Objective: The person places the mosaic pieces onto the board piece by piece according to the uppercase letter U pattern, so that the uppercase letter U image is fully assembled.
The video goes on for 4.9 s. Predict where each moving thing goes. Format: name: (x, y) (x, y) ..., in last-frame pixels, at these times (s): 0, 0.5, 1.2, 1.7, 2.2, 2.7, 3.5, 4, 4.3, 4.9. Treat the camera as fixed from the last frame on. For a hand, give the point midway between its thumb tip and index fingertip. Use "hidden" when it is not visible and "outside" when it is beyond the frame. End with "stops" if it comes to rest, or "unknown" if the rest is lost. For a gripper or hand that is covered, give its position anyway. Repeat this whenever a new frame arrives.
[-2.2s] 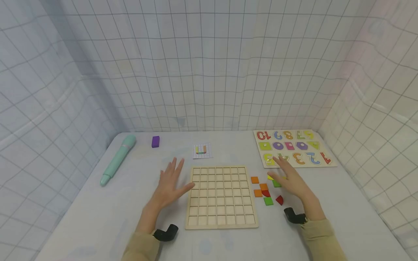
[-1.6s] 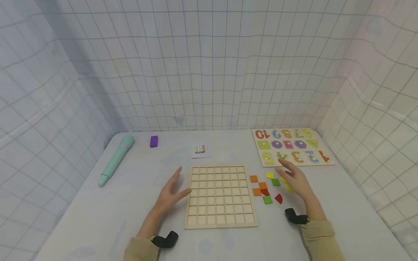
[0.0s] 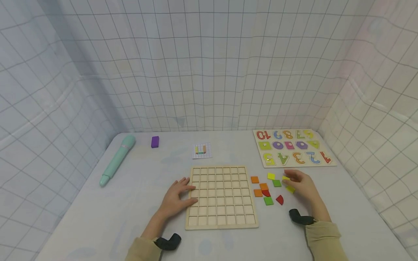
yellow square mosaic tile: (286, 179) (286, 179) (286, 179) (286, 179) (283, 179) (270, 174) (218, 170) (205, 174) stops
right hand: (277, 175) (276, 177) (277, 177) (277, 178) (274, 177) (260, 173) (209, 170) (195, 174) stops

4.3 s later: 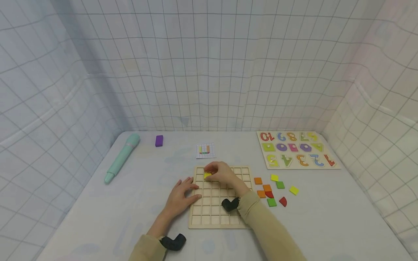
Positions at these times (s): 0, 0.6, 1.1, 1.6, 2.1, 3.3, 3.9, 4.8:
right hand: (198, 174) (197, 175) (197, 175) (197, 175) (198, 175) (250, 157) (261, 162) (267, 168)

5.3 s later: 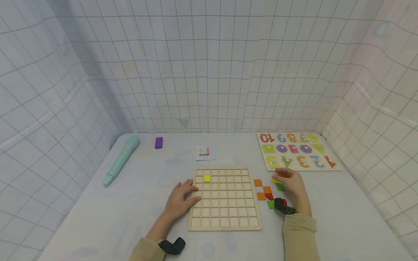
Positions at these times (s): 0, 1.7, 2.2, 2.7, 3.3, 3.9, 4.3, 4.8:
yellow square mosaic tile: (275, 181) (275, 179) (275, 179) (274, 178) (273, 177) (270, 171) (257, 166) (234, 166)
right hand: (267, 173) (266, 178) (266, 179) (266, 178) (266, 178) (262, 170) (250, 166) (227, 165)

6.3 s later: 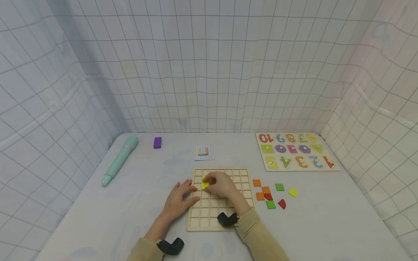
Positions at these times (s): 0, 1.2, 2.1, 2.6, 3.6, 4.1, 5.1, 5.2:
right hand: (197, 185) (198, 186) (219, 175) (247, 173) (274, 177) (277, 179) stops

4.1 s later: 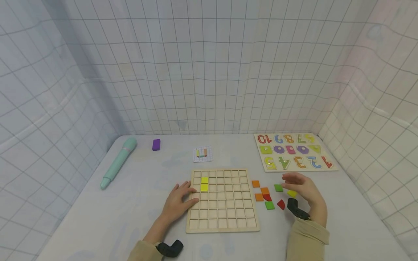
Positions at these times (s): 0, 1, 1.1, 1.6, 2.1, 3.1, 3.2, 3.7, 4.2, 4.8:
yellow square mosaic tile: (292, 194) (292, 194) (292, 194) (292, 194) (291, 192) (292, 192) (292, 192) (291, 188) (290, 186) (288, 185)
right hand: (275, 179) (277, 182) (277, 182) (280, 185) (281, 188) (282, 191) (282, 190) (282, 187) stops

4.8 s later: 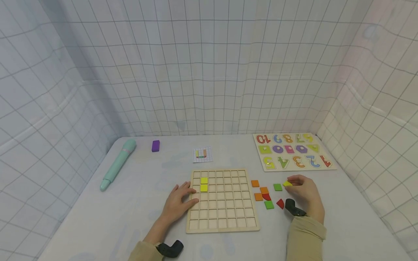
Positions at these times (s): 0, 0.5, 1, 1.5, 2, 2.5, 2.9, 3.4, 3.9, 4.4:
yellow square mosaic tile: (287, 184) (286, 179) (265, 165) (233, 167) (208, 183) (204, 193) stops
right hand: (280, 184) (277, 178) (257, 164) (225, 166) (200, 182) (195, 191) (196, 193) (196, 194) (197, 193) (210, 186)

